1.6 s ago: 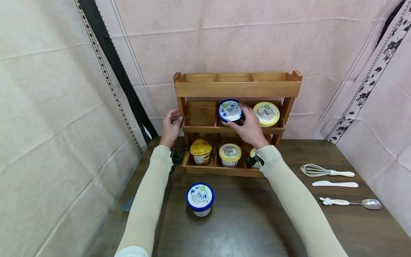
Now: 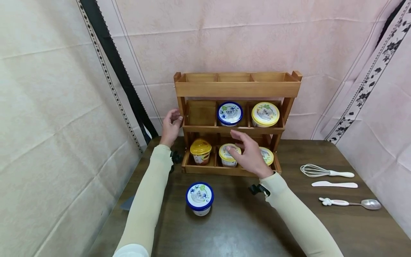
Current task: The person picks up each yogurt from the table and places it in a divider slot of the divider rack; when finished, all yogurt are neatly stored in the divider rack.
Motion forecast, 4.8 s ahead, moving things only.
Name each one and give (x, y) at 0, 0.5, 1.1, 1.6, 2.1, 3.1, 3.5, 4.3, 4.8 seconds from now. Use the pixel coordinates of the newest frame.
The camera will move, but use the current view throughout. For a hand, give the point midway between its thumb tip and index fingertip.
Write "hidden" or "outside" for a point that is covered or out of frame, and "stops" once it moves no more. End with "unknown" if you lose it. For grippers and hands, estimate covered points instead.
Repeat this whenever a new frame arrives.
blue-lidded yogurt cup: (200, 198) (200, 198) (200, 198) (199, 198) (200, 188) (198, 145) (199, 129) (197, 110) (196, 113)
right hand: (227, 140) (214, 162) (203, 187) (201, 194) (202, 185) (200, 143) (200, 127) (198, 109) (198, 112)

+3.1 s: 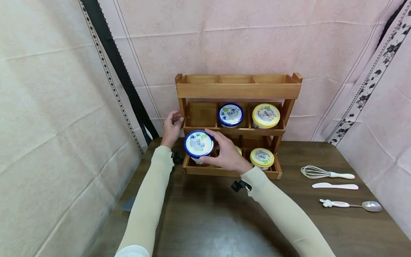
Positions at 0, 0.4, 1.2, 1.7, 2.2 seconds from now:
blue-lidded yogurt cup: (199, 146) (200, 130) (198, 111) (197, 115) (197, 115)
right hand: (201, 144) (201, 128) (199, 110) (199, 114) (200, 115)

